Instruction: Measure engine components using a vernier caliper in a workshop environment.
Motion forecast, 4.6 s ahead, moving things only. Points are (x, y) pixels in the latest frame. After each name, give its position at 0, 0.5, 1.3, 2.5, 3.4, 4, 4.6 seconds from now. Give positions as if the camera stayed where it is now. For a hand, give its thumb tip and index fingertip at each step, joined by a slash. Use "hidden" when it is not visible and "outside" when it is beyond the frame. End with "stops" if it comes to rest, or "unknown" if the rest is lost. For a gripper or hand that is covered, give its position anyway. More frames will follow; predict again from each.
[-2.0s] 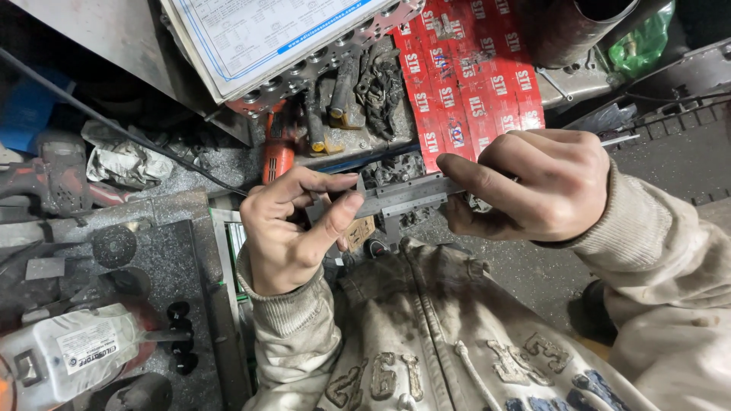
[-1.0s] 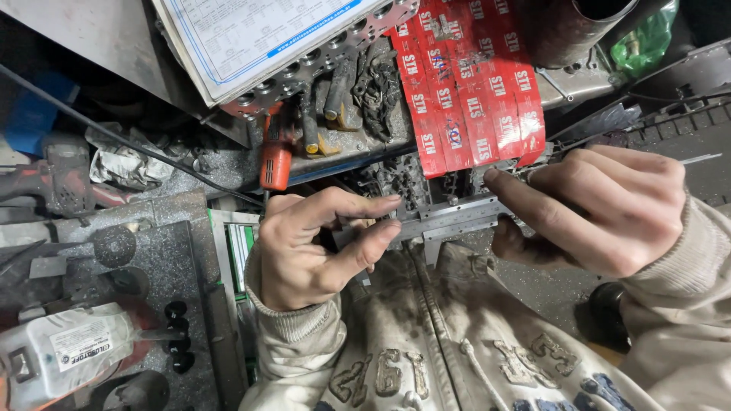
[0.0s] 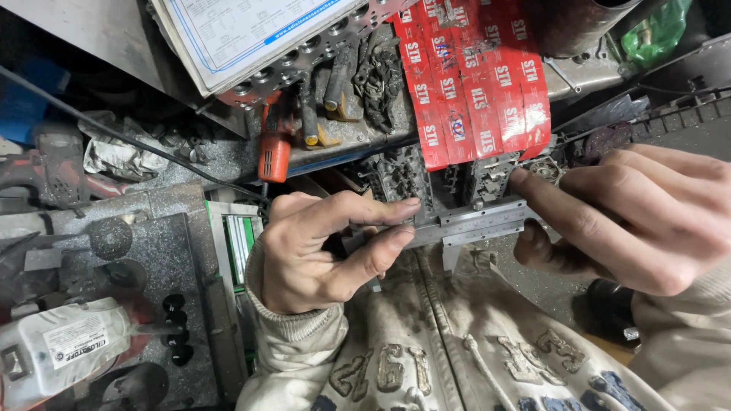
steel vernier caliper: (520, 215) (527, 219) (534, 235) (572, 246) outside outside outside
left hand: (402, 232)/(404, 209) (409, 238)/(407, 215) (413, 251)/(412, 229) (448, 253)/(450, 230) outside outside outside
right hand: (522, 217)/(522, 174) (537, 217)/(528, 181) (536, 239)/(532, 196) (593, 242)/(574, 206) outside outside outside

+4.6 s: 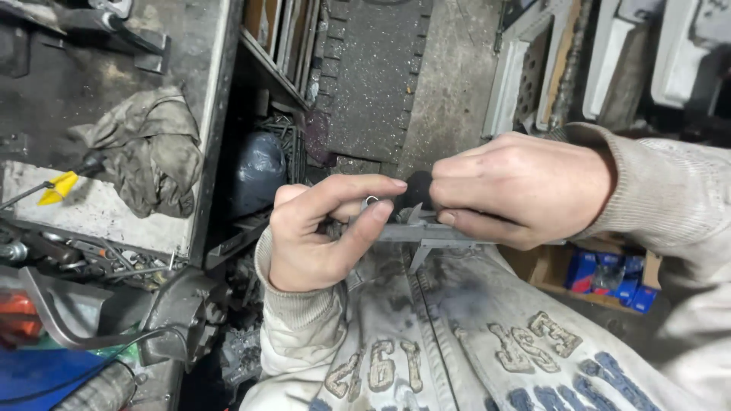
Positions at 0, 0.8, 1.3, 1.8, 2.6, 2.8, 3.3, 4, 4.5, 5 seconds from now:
steel vernier caliper: (445, 235) outside outside outside outside outside outside outside outside outside
left hand: (385, 204)/(393, 180) outside unknown
right hand: (451, 224)/(461, 209) outside outside outside outside outside outside outside outside outside

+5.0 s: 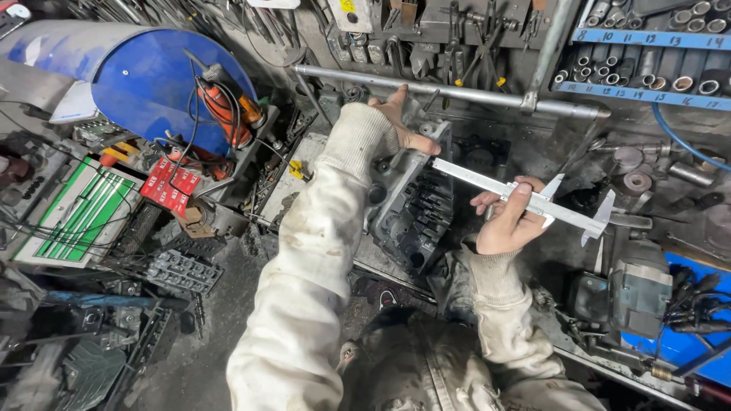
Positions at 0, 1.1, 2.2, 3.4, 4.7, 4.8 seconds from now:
steel vernier caliper: (520, 196) (507, 181) (505, 185) (504, 186) (495, 180) (495, 179)
left hand: (433, 160)/(401, 83) (428, 152)/(396, 85) (425, 153)/(395, 85) (430, 151)/(397, 83) (411, 136)/(394, 69) (411, 136)/(394, 69)
right hand: (526, 186)/(519, 177) (507, 171)/(499, 164) (507, 178)/(501, 168) (508, 177)/(502, 169) (481, 166)/(487, 159) (481, 166)/(487, 159)

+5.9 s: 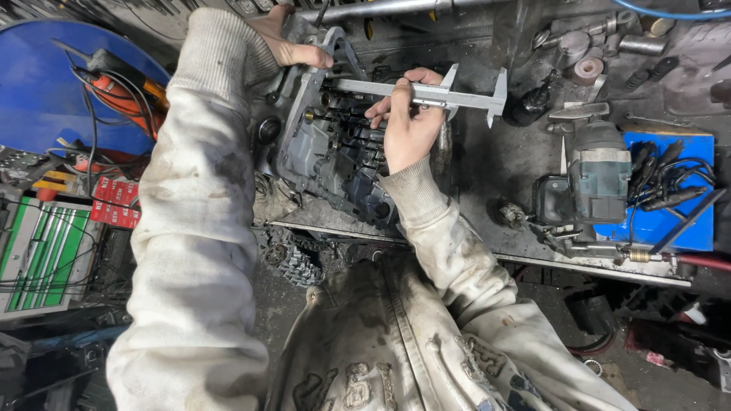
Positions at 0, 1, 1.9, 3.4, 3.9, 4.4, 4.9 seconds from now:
steel vernier caliper: (418, 95) (417, 93) (436, 93) (429, 88) stops
left hand: (322, 71)/outside (323, 72)/(283, 4) (327, 33)/(301, 16) (339, 51)/(308, 1) (338, 54)/(306, 2) (339, 50)/(309, 7) (342, 51)/(311, 12)
right hand: (400, 81)/(405, 75) (400, 82)/(404, 74) (424, 81)/(426, 72) (414, 77)/(417, 69) stops

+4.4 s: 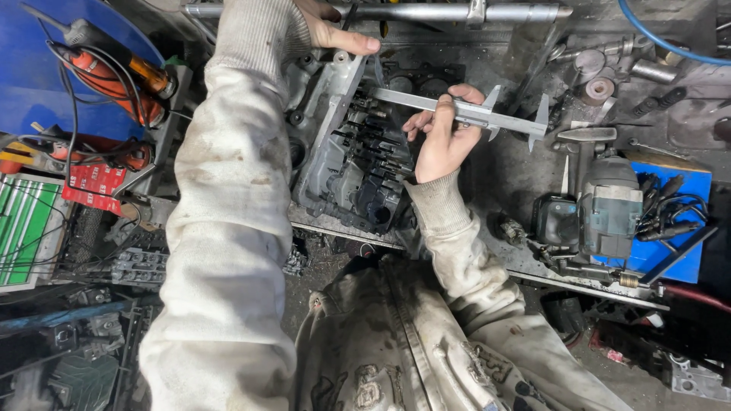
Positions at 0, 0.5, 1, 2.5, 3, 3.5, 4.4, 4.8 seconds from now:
steel vernier caliper: (459, 112) (460, 112) (460, 111) (445, 150) stops
left hand: (370, 60)/(335, 4) (372, 59)/(336, 8) (371, 60)/(335, 15) (350, 85)/(326, 50) (353, 88)/(325, 47) (355, 87)/(324, 49) (353, 85)/(321, 53) (355, 83)/(325, 56)
right hand: (447, 97)/(452, 89) (446, 97)/(451, 88) (447, 96)/(452, 87) (435, 137)/(441, 126) stops

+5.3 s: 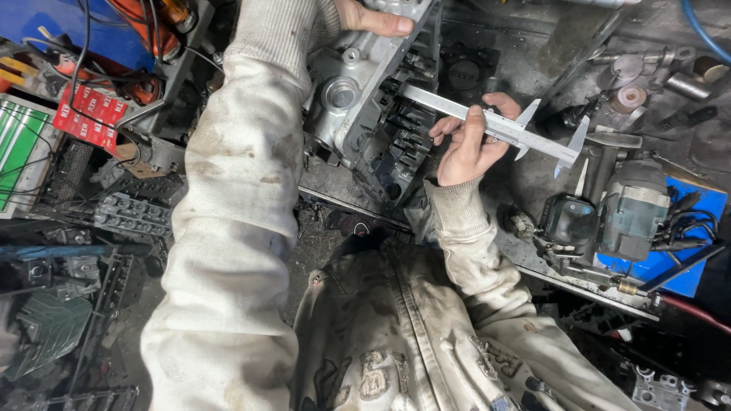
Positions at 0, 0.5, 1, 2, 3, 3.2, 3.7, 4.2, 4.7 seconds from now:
steel vernier caliper: (489, 123) (520, 129) (542, 146) (510, 157) (482, 147) (477, 149) stops
aluminium engine cylinder head: (375, 96) (374, 95) (367, 79) stops
right hand: (478, 107)/(488, 96) (513, 118)/(525, 104) (536, 137)/(546, 127) (503, 149)/(505, 142) (483, 141)/(479, 137) (478, 144)/(474, 140) stops

